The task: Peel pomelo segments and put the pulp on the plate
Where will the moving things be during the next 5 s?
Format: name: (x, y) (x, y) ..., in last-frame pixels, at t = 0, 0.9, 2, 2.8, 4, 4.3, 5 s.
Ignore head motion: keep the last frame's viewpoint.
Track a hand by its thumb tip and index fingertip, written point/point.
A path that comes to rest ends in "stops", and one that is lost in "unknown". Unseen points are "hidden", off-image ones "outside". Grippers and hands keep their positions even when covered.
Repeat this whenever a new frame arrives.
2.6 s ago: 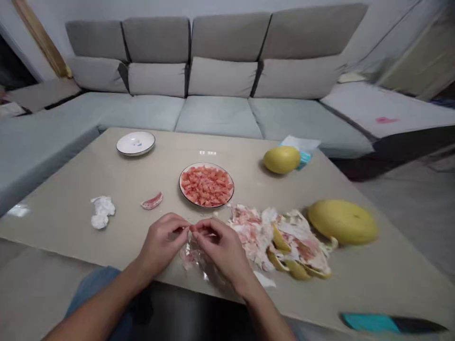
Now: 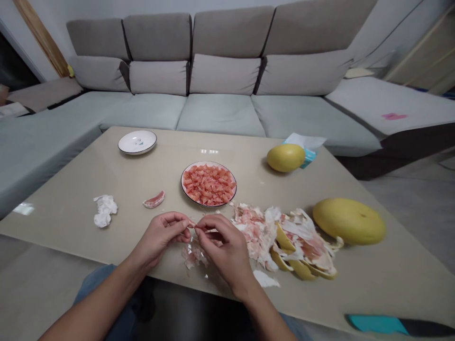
small piece of pink pomelo pulp: (192, 227) (194, 226) (206, 226) (199, 231) (201, 229) (195, 230) (195, 226)
left hand: (192, 222)/(192, 225) (194, 226)/(194, 226) (192, 231)/(200, 225) (190, 231)/(197, 233) (191, 239)/(201, 231) (199, 235)/(199, 222) (196, 229)/(193, 225)
right hand: (200, 229)/(197, 231) (196, 230)/(195, 223) (210, 222)/(205, 218) (199, 226)/(199, 224) (200, 225)/(199, 224) (198, 233)/(190, 229) (195, 229)/(195, 226)

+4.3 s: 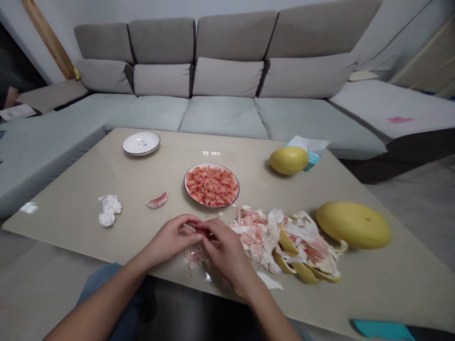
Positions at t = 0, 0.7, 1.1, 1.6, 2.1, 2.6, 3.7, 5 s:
small piece of pink pomelo pulp: (198, 230) (199, 226) (200, 228) (200, 229) (193, 228) (193, 219) hidden hidden
left hand: (203, 236)/(203, 223) (200, 229)/(197, 225) (201, 230)/(200, 228) (198, 229)/(198, 225) (196, 223)/(195, 218) (197, 213)/(195, 208) (215, 161)/(213, 157) (168, 186)/(165, 185)
right hand: (201, 234)/(194, 229) (199, 229)/(199, 226) (201, 228)/(200, 230) (208, 224)/(206, 225) (238, 197)/(235, 195) (243, 188)/(233, 182) (210, 244)/(197, 234) (201, 243)/(196, 245)

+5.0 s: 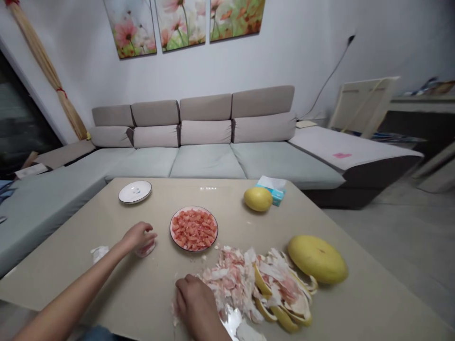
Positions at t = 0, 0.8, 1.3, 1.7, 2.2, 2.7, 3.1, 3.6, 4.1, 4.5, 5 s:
pink pomelo segment with white membrane: (146, 248) (182, 268) (171, 276) (169, 279) (170, 277) (167, 290) (163, 294) (170, 283) (173, 279) (165, 274) (168, 273)
left hand: (156, 233)/(153, 231) (180, 262)/(187, 255) (177, 269)/(183, 265) (177, 271)/(181, 271) (179, 276)/(182, 277) (179, 277)/(182, 288) (177, 276)/(178, 291) (181, 279)/(182, 282) (179, 277)/(188, 282) (171, 262)/(177, 263) (175, 267)/(178, 266)
right hand: (183, 292)/(178, 295) (189, 261)/(185, 261) (177, 273)/(176, 276) (179, 271)/(179, 274) (180, 276)/(179, 281) (182, 279)/(180, 287) (187, 277)/(184, 284) (182, 276)/(184, 271) (183, 273)/(182, 279) (187, 272)/(191, 291) (184, 276)/(181, 271)

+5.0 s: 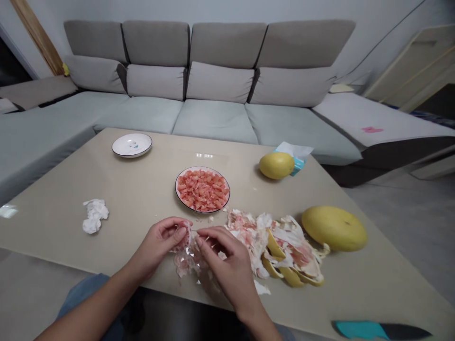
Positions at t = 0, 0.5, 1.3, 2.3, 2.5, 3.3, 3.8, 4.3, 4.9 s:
pink pomelo segment with white membrane: (182, 236) (188, 243) (184, 241) (181, 236) (182, 234) (190, 240) (190, 238) (183, 227) (190, 234)
left hand: (188, 229)/(191, 227) (194, 237)/(197, 234) (188, 229)/(195, 228) (185, 219)/(190, 223) (189, 229)/(191, 221) (196, 247)/(199, 237) (195, 240)/(194, 227) (188, 232)/(187, 218) (194, 239)/(196, 229)
right hand: (199, 238)/(195, 233) (200, 242)/(195, 248) (198, 241)/(193, 238) (202, 242)/(199, 251) (206, 246)/(194, 246) (198, 245)/(198, 246) (202, 243)/(200, 252) (203, 246)/(195, 245) (197, 243)/(200, 241)

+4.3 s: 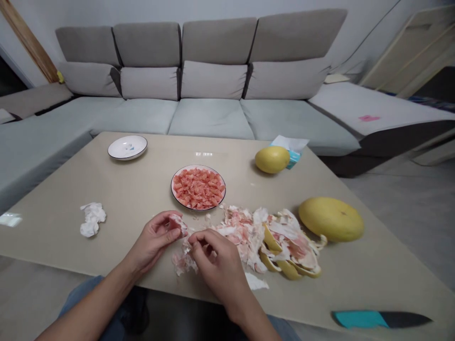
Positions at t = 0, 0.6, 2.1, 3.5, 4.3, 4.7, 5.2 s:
pink pomelo segment with white membrane: (176, 225) (183, 232) (184, 236) (179, 233) (180, 234) (173, 225) (171, 223)
left hand: (181, 231)/(181, 217) (187, 237)/(189, 227) (189, 239)/(188, 230) (183, 230)/(185, 223) (185, 231)/(187, 225) (175, 219)/(175, 214) (177, 228)/(175, 211)
right hand: (196, 243)/(188, 243) (190, 241)/(193, 239) (200, 242)/(193, 247) (190, 255)/(193, 264) (193, 237)/(188, 233) (198, 239)/(192, 245) (194, 245)/(184, 241)

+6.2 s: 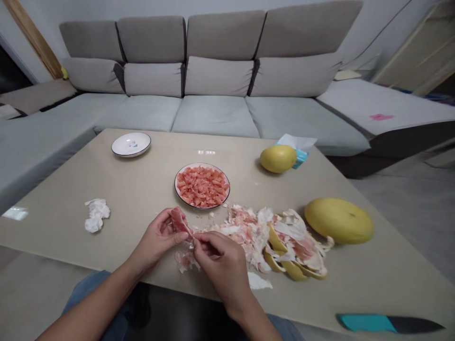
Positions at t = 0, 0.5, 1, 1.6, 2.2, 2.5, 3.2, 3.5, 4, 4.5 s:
pink pomelo segment with white membrane: (181, 223) (180, 224) (177, 221) (174, 219) (187, 235) (185, 232) (177, 224) (179, 222) (176, 218) (191, 224)
left hand: (189, 234)/(184, 219) (189, 235)/(180, 222) (185, 227)/(179, 214) (183, 225)/(176, 214) (192, 241)/(195, 234) (185, 229)/(187, 228) (178, 219)/(180, 210) (177, 218)/(183, 208) (175, 216)/(176, 203) (190, 232)/(190, 232)
right hand: (198, 241)/(190, 240) (197, 239)/(194, 241) (194, 240)/(192, 244) (194, 231)/(191, 238) (196, 234)/(198, 252) (197, 234)/(197, 253) (196, 242)/(195, 254) (200, 244)/(202, 257) (209, 231)/(210, 246) (200, 232)/(195, 227)

